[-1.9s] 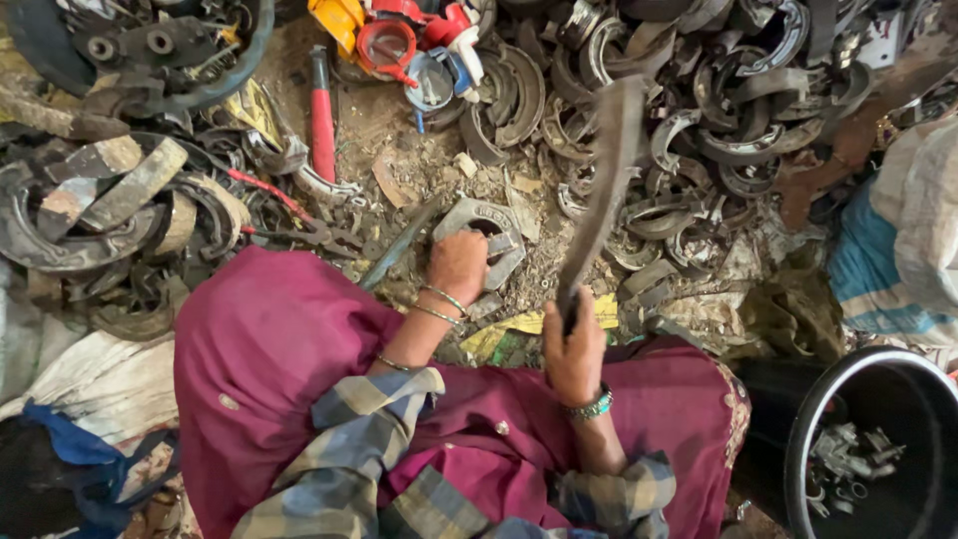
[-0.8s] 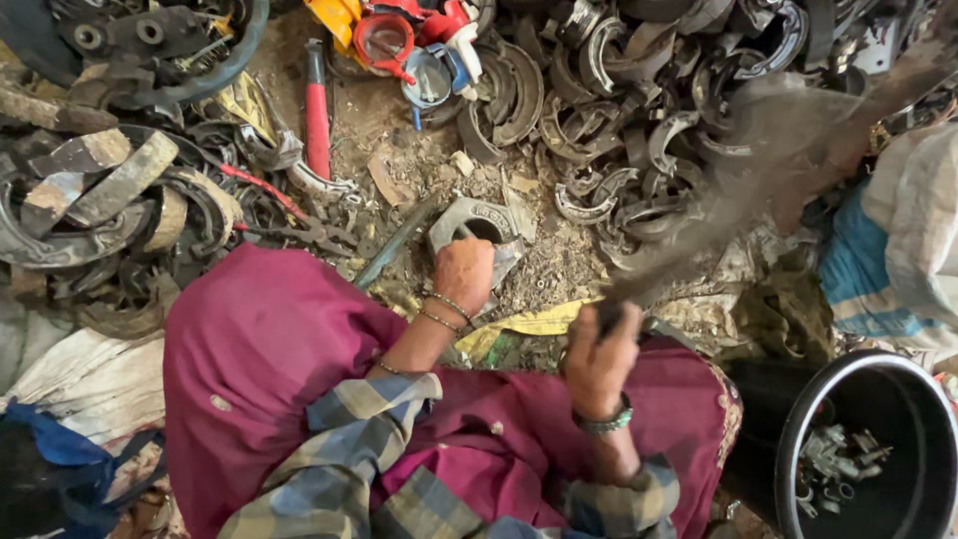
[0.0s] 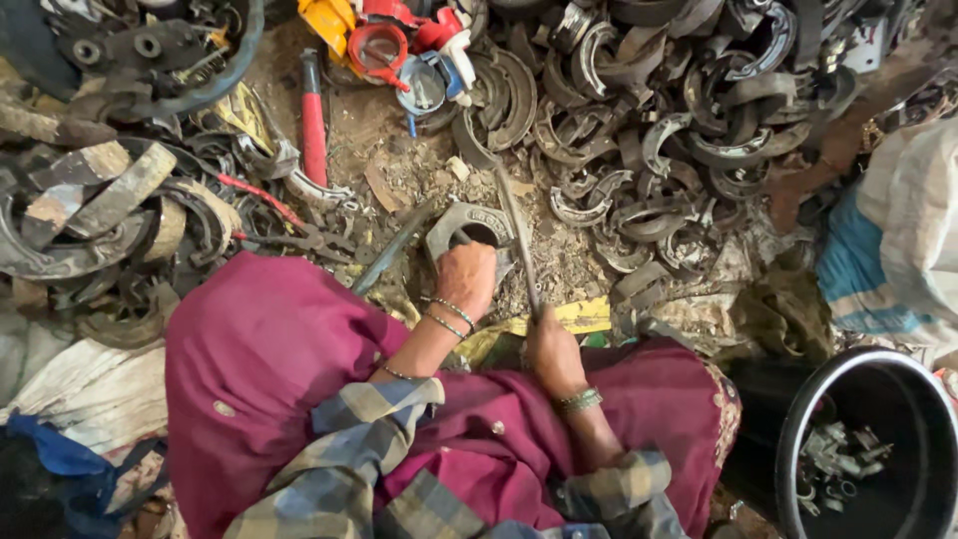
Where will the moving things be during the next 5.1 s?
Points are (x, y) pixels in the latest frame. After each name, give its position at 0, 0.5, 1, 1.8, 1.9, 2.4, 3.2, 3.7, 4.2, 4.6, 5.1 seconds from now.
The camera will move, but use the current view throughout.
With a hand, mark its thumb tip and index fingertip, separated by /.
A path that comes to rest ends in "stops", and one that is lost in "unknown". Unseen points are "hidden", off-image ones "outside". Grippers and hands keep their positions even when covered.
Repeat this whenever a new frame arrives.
long curved machete blade: (518, 240) (563, 234) (714, 278) (632, 198) (773, 264) (724, 199) (530, 239) (619, 216) (733, 290) (790, 291) (758, 215)
right hand: (537, 319)/(550, 304) (547, 314)/(552, 306) (566, 299)/(579, 289) (575, 299)/(585, 295) (627, 300)/(638, 288) (609, 300)/(621, 293) (539, 311)/(552, 299) (556, 307)/(574, 284) (586, 295)/(602, 285) (635, 304)/(641, 299) (607, 289)/(616, 284)

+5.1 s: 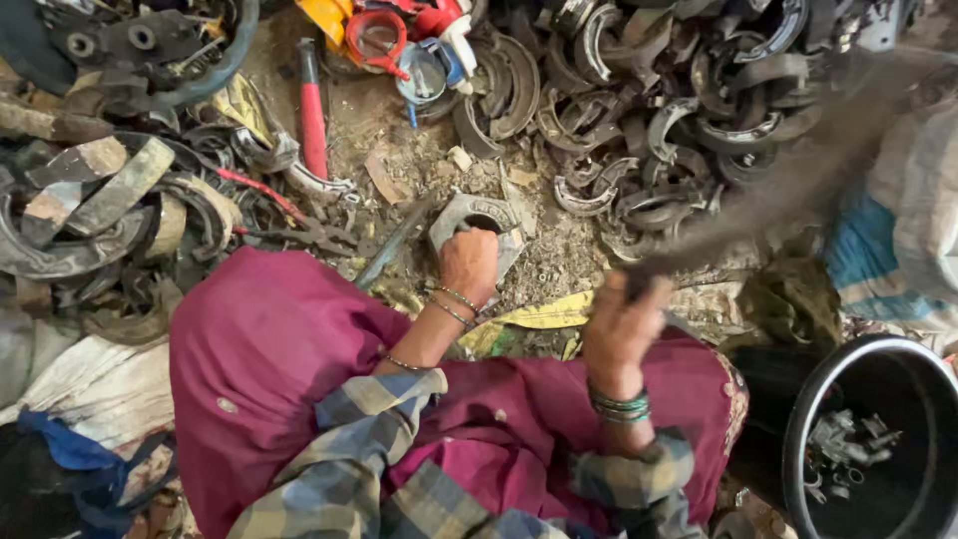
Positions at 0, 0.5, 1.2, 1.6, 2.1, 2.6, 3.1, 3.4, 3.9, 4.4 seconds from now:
long curved machete blade: (763, 202) (608, 182) (778, 228) (721, 172) (629, 178) (595, 179) (597, 191) (541, 211) (592, 215) (557, 215)
right hand: (610, 281)/(619, 276) (571, 292)/(591, 280) (602, 274)/(619, 273) (611, 280)/(619, 277) (578, 292)/(592, 289) (560, 301)/(577, 284) (566, 302)/(581, 288) (544, 301)/(553, 294) (551, 293)/(566, 284) (538, 296)/(555, 296)

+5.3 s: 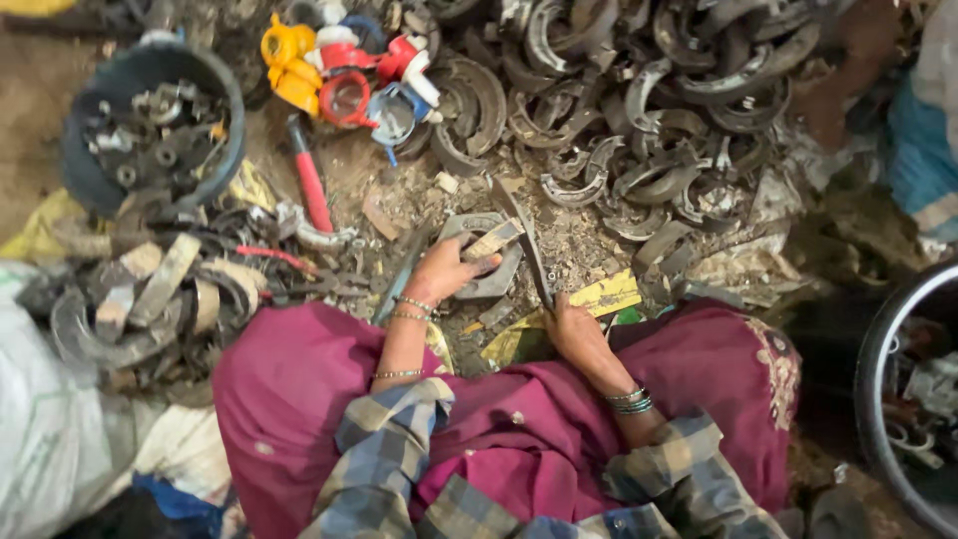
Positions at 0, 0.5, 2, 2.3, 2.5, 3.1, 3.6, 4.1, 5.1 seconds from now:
long curved machete blade: (527, 243) (530, 251) (532, 231) (539, 206) (517, 221) (546, 240) (550, 239) (560, 222) (570, 218)
curved brake shoe with tan lining: (491, 241) (502, 243) (490, 252) (491, 251) (486, 254) (505, 257) (515, 249) (527, 249) (527, 254)
left hand: (497, 259)/(481, 243) (471, 217)/(462, 262) (465, 223)/(454, 257) (467, 224)/(456, 255) (463, 224)/(451, 260) (480, 223)/(469, 254) (499, 214)/(487, 251) (517, 214)/(503, 247) (516, 217)/(502, 250)
right hand: (544, 313)/(561, 305) (546, 321)/(561, 312) (545, 317)/(558, 308) (554, 312)/(567, 294) (545, 313)/(553, 303) (551, 315)/(564, 306) (556, 319)/(571, 305) (556, 304)/(569, 295) (556, 300)/(575, 290)

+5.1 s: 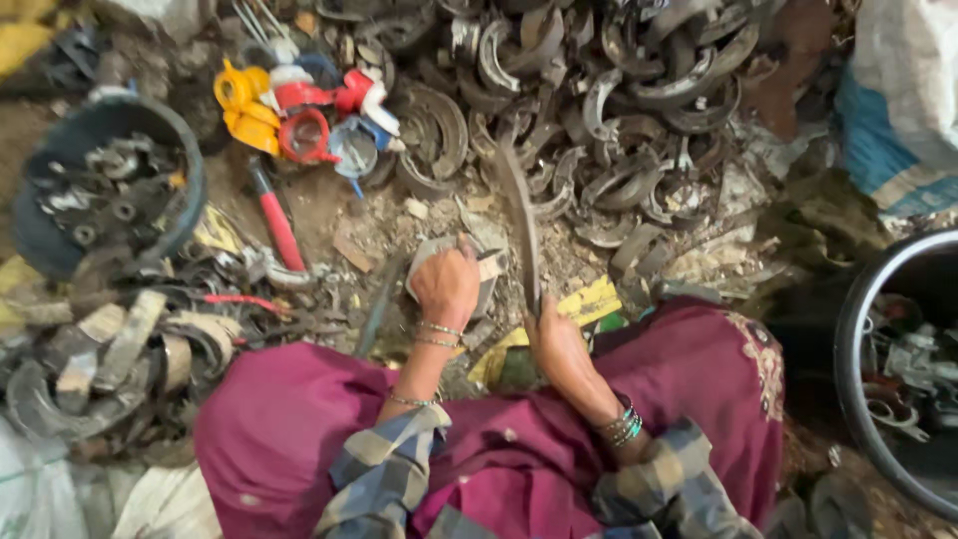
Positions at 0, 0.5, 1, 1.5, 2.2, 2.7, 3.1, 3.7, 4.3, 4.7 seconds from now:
long curved machete blade: (525, 225) (502, 231) (515, 246) (522, 251) (705, 202) (686, 201) (535, 184) (703, 185) (517, 241) (517, 253)
curved brake shoe with tan lining: (486, 266) (472, 256) (470, 241) (469, 244) (479, 251) (480, 255) (479, 245) (478, 251) (459, 238) (449, 250)
left hand: (471, 230)/(462, 265) (452, 225)/(445, 254) (442, 210)/(441, 246) (442, 211)/(438, 244) (463, 225)/(452, 261) (466, 230)/(453, 263) (467, 233)/(454, 266) (464, 226)/(450, 261) (433, 223)/(432, 263) (462, 250)/(445, 251)
right hand: (522, 309)/(540, 296) (515, 329)/(531, 313) (522, 338)/(538, 324) (526, 336)/(543, 308) (564, 312)/(575, 304) (568, 310)/(583, 299) (529, 316)/(546, 304) (562, 301)/(573, 289) (517, 310)/(525, 302) (517, 326)/(528, 315)

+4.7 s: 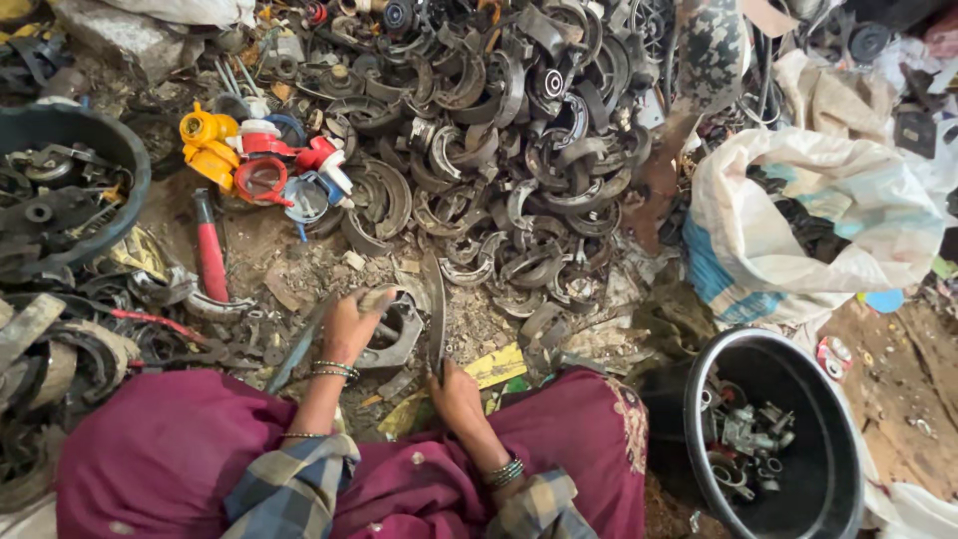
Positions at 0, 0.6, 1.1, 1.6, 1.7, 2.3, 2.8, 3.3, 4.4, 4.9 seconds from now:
long curved machete blade: (437, 311) (432, 315) (432, 315) (432, 315) (432, 315) (432, 315) (438, 312) (438, 315) (437, 298) (480, 305)
curved brake shoe with tan lining: (377, 298) (404, 335) (411, 343) (378, 324) (386, 326) (397, 341) (393, 346) (407, 345) (403, 332) (414, 340)
left hand: (390, 297)/(373, 300) (413, 350)/(404, 335) (400, 353)/(391, 336) (385, 331)/(372, 310) (394, 334)/(385, 312) (402, 357)/(395, 327) (391, 361)/(388, 342) (417, 357)/(397, 342) (410, 359)/(400, 361) (404, 361)/(402, 360)
right hand: (430, 377)/(442, 369) (431, 361)/(436, 346) (434, 366)/(438, 347) (454, 361)/(458, 344) (452, 359)/(456, 342) (442, 358)/(449, 345) (439, 382)/(458, 367) (433, 386)/(455, 375) (440, 373)/(452, 365) (446, 369)/(459, 362)

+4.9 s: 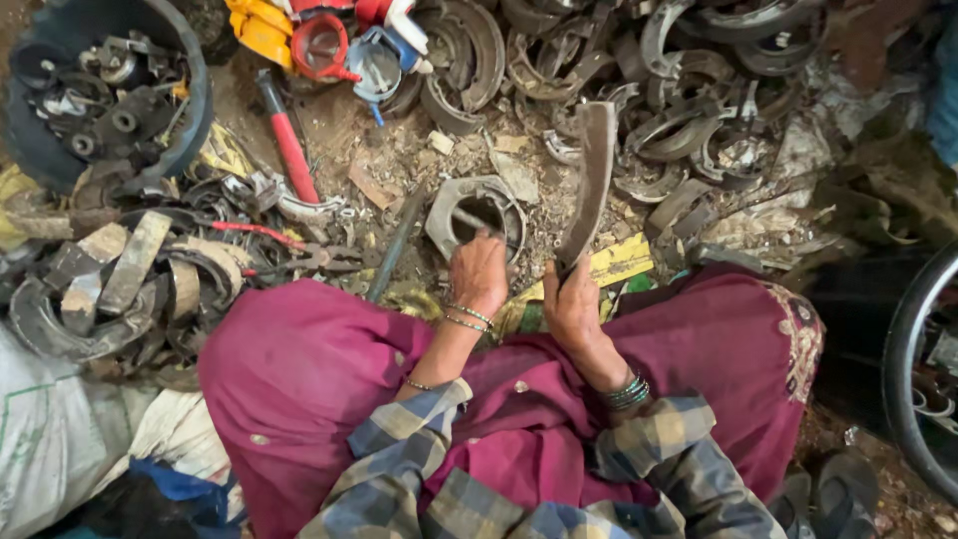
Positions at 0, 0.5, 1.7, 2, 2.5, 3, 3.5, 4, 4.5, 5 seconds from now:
long curved machete blade: (593, 192) (540, 181) (524, 192) (520, 194) (517, 191) (525, 210) (596, 139) (782, 214) (822, 206) (776, 116)
curved brake shoe with tan lining: (510, 232) (507, 234) (497, 232) (490, 211) (477, 195) (471, 183) (477, 181) stops
left hand: (499, 255)/(497, 254) (498, 253)/(499, 260) (482, 260)/(477, 216) (478, 228)/(464, 206) (467, 215)/(457, 187) (459, 200)/(450, 204) (454, 197)/(453, 206) stops
right hand: (547, 267)/(562, 260) (541, 267)/(551, 263) (534, 272)/(550, 262) (535, 276)/(549, 261) (531, 274)/(545, 262) (536, 275)/(548, 265) (544, 256)/(553, 245) (588, 245)/(596, 230) (616, 237)/(618, 225) (612, 231)/(616, 220)

